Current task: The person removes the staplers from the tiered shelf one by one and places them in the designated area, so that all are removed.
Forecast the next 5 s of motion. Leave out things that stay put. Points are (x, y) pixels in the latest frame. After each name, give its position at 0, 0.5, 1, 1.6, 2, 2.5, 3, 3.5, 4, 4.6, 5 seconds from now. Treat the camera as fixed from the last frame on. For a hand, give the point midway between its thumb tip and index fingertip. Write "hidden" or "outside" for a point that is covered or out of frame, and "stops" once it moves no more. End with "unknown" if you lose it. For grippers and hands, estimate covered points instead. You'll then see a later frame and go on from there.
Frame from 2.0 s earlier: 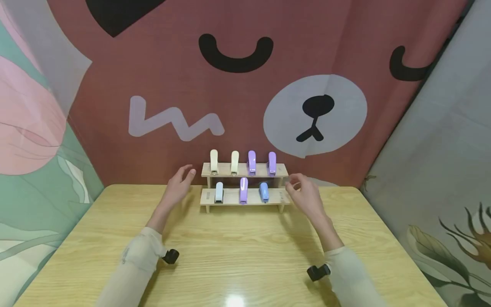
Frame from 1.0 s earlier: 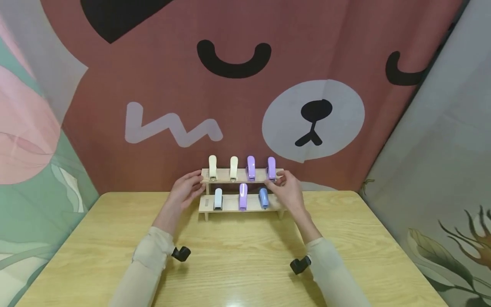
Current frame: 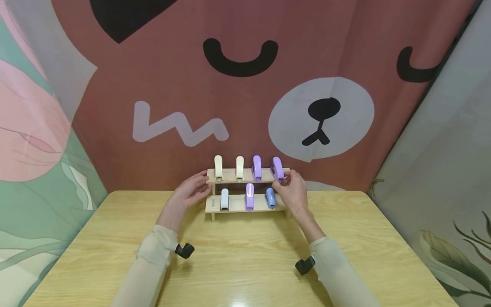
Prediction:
purple stapler: (278, 168) (278, 169) (278, 169) (283, 168) (287, 170) (301, 175) (316, 178) (324, 177) (331, 179) (342, 184) (349, 190)
right hand: (281, 179) (281, 178) (281, 179) (284, 177) (290, 181) (306, 185) (320, 188) (327, 187) (336, 189) (345, 194) (351, 197)

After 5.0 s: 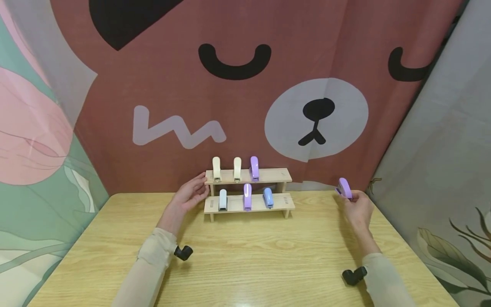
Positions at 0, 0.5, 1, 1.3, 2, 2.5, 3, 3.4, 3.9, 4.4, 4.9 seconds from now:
purple stapler: (344, 188) (349, 192) (349, 195) (352, 196) (352, 196) (351, 194) (347, 200) stops
right hand: (348, 196) (351, 200) (355, 203) (355, 204) (356, 204) (355, 196) (349, 193) (336, 185) (321, 182) (296, 186) (275, 183)

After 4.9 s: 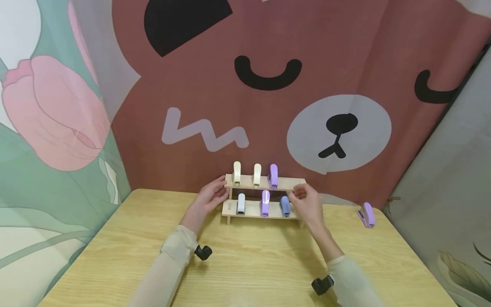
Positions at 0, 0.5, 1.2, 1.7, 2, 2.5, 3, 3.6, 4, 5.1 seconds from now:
purple stapler: (273, 176) (273, 176) (274, 174) (274, 175) (274, 175) (279, 174) (286, 176) (297, 181) (308, 185) (331, 200)
right hand: (293, 191) (278, 182) (273, 181) (273, 181) (274, 181) (280, 181) (286, 182) (297, 188) (308, 192) (331, 206)

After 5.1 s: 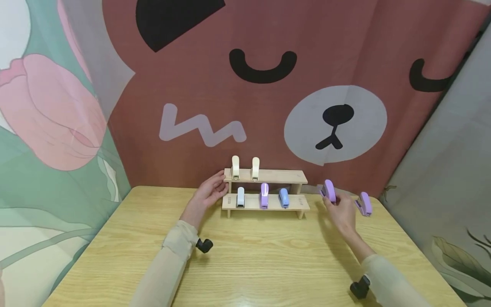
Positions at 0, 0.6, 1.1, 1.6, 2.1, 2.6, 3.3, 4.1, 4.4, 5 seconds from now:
purple stapler: (329, 191) (339, 196) (344, 199) (350, 201) stops
right hand: (329, 197) (339, 203) (345, 207) (351, 210) (352, 210) (351, 212) (352, 212) (353, 212) (346, 208) (325, 202)

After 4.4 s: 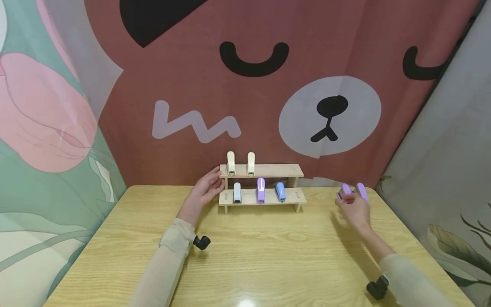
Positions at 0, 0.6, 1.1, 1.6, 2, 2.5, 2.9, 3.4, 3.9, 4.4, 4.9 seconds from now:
right hand: (342, 200) (322, 195) (307, 191) (289, 186) (275, 183) (265, 181) (262, 179) (257, 175) (254, 170) stops

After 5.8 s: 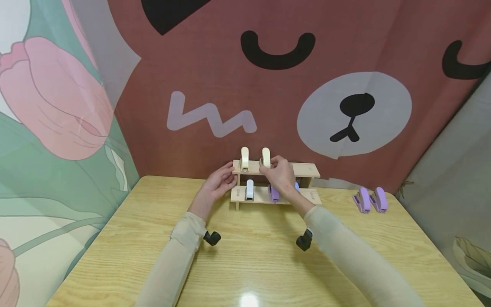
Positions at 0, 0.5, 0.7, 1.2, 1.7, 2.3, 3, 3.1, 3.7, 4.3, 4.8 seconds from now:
cream stapler: (265, 159) (269, 158) (271, 158) (277, 162) (284, 166) (294, 171) (306, 178) (308, 178) (319, 184) (332, 191) (340, 192)
right hand: (267, 165) (269, 165) (271, 166) (278, 170) (284, 174) (295, 180) (307, 186) (310, 187) (320, 193) (333, 198) (341, 201)

